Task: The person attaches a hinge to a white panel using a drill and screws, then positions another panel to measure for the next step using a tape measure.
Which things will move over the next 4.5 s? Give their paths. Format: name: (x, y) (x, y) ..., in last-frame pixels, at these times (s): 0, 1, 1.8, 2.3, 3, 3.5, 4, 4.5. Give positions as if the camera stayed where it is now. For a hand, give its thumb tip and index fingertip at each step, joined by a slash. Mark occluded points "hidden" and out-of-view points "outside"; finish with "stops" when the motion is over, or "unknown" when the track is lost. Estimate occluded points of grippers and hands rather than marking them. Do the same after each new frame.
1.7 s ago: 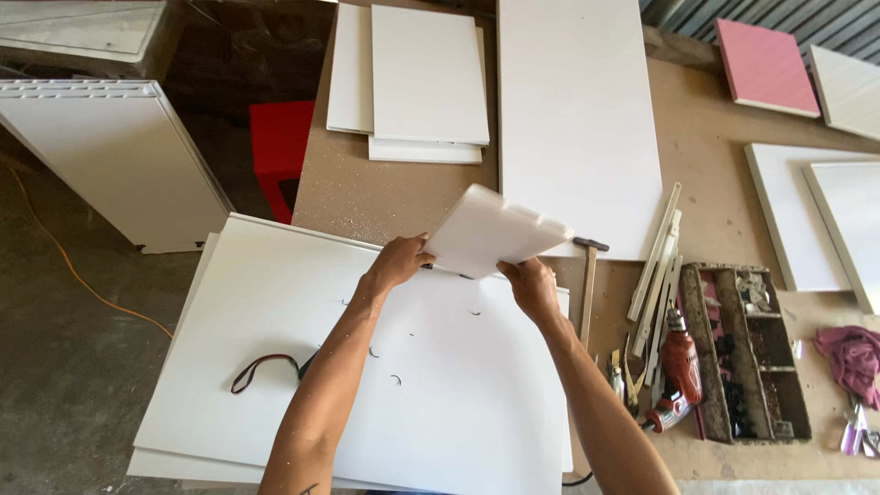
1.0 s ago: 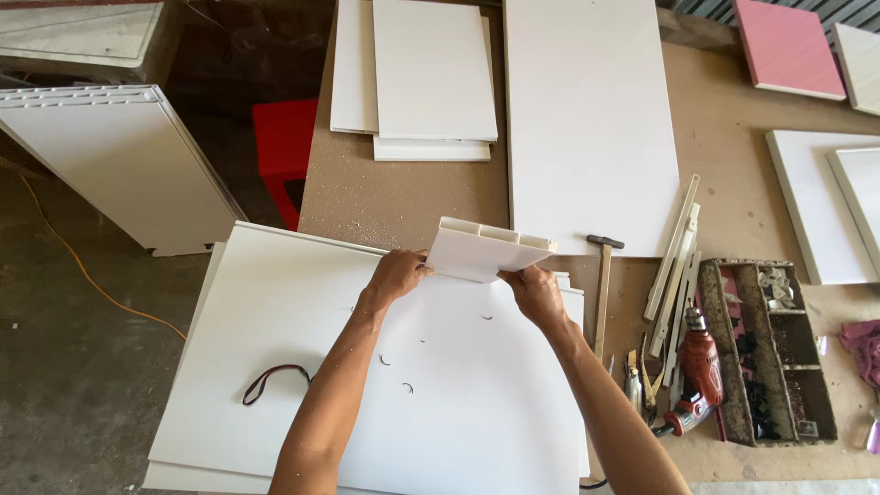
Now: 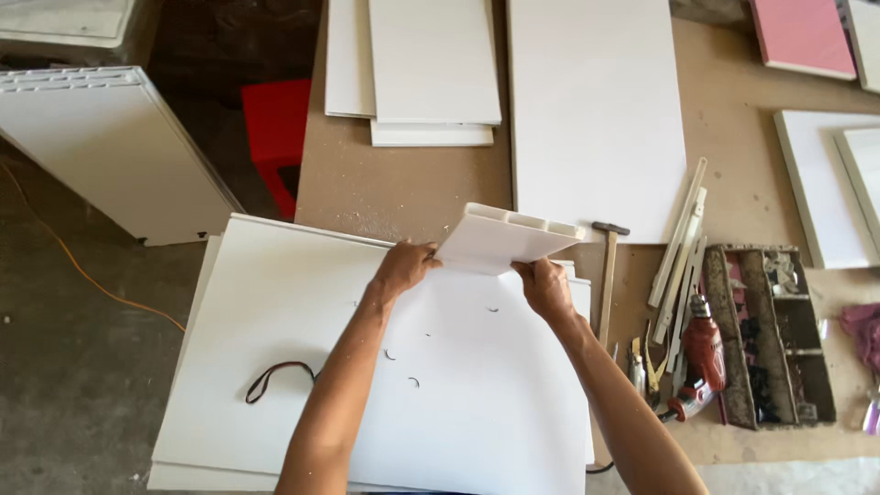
small white hollow-core panel: (503, 239) (499, 255) (482, 243) (493, 237) stops
green and black tape measure: (325, 376) (325, 376) (325, 376) (325, 376) (405, 404) (557, 480) (604, 490) (656, 393)
left hand: (446, 265)/(440, 260) (440, 243)/(443, 240) (431, 272)/(428, 266) (432, 271)/(425, 244) (419, 417)/(407, 397) (557, 482)/(545, 464) (583, 476)/(574, 467) (522, 356)/(514, 347)
right hand: (514, 267)/(530, 278) (506, 284)/(507, 270) (611, 252)/(618, 230) (575, 299)/(579, 285) (478, 461)/(458, 420) outside/(553, 443) outside/(582, 447) (635, 395)/(639, 372)

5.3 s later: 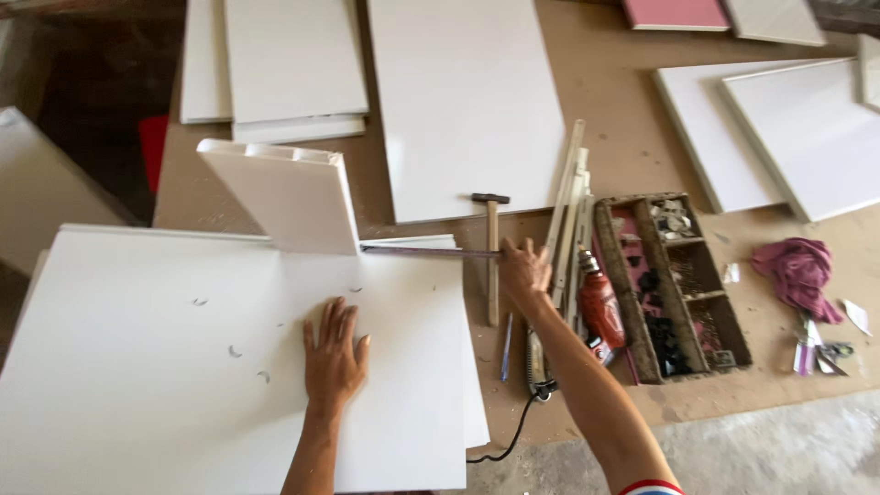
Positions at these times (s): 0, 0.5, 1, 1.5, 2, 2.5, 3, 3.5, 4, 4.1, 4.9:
small white hollow-core panel: (289, 197) (289, 197) (289, 197) (291, 200) (294, 205) (315, 206) (320, 206) (304, 199) (287, 198) stops
green and black tape measure: (514, 258) (509, 260) (511, 261) (536, 287) (522, 318) (490, 318) (490, 318) (490, 318) (509, 331) (504, 332) (512, 329)
left hand: (367, 344)/(356, 314) (365, 344)/(355, 316) (369, 346)/(354, 316) (296, 259)/(274, 237) (303, 258)/(286, 255) (302, 262)/(290, 261) (301, 260)/(294, 250) (297, 265)/(285, 261) (262, 250)/(233, 211) (231, 230)/(180, 182) (286, 209)/(253, 157)
right hand: (499, 259)/(504, 256) (491, 260)/(498, 253) (492, 265)/(500, 254) (520, 290)/(527, 290) (513, 301)/(539, 308) (475, 206)/(469, 182) (448, 199)/(453, 175) (368, 210)/(392, 184) (495, 351)/(518, 309) (490, 344)/(516, 313) (493, 342)/(533, 310)

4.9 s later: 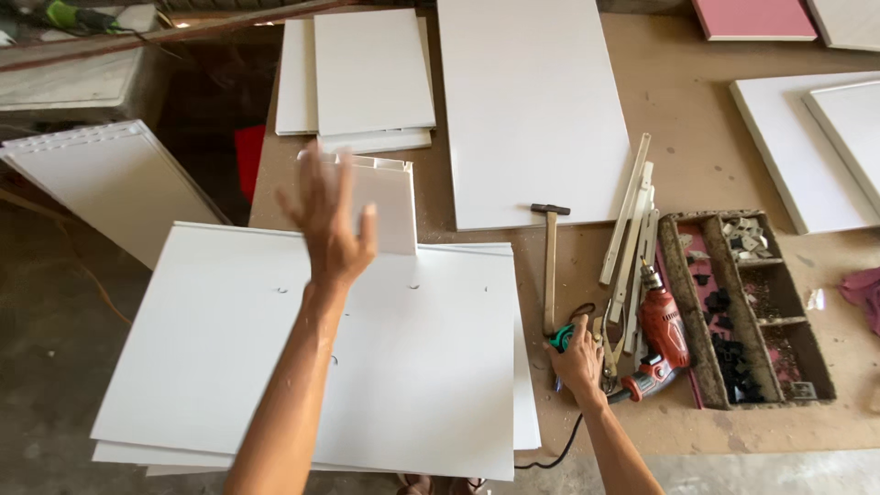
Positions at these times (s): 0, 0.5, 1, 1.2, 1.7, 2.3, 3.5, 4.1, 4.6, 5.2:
small white hollow-core panel: (378, 205) (378, 205) (378, 205) (378, 205) (378, 205) (378, 205) (355, 198) (354, 198) (358, 200) (365, 204)
green and black tape measure: (564, 338) (556, 352) (554, 347) (559, 327) (524, 365) (622, 316) (635, 285) (620, 282) (614, 290) (566, 357)
left hand: (369, 212)/(347, 167) (368, 272)/(342, 242) (375, 274)/(339, 243) (421, 307)/(408, 290) (467, 335)/(467, 339) (391, 285)/(382, 269) (353, 255)/(345, 247) (350, 253)/(347, 244) (348, 257)/(348, 251) (399, 388)/(379, 355)
right hand: (544, 350)/(586, 321) (540, 364)/(571, 326) (539, 365)/(570, 325) (537, 352)/(570, 303) (523, 397)/(506, 347) (599, 314)/(605, 307) (617, 285)/(618, 279) (604, 277)/(606, 272) (591, 278)/(597, 277) (585, 339)/(575, 347)

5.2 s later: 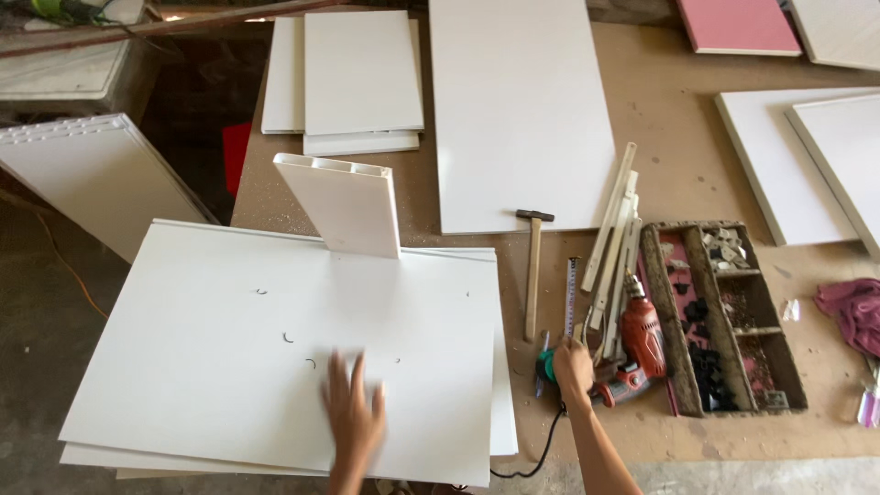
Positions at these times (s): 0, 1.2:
green and black tape measure: (550, 364) (550, 344)
left hand: (380, 393)/(362, 359) (208, 394)/(121, 386)
right hand: (569, 346)/(559, 354) (465, 430)/(499, 413)

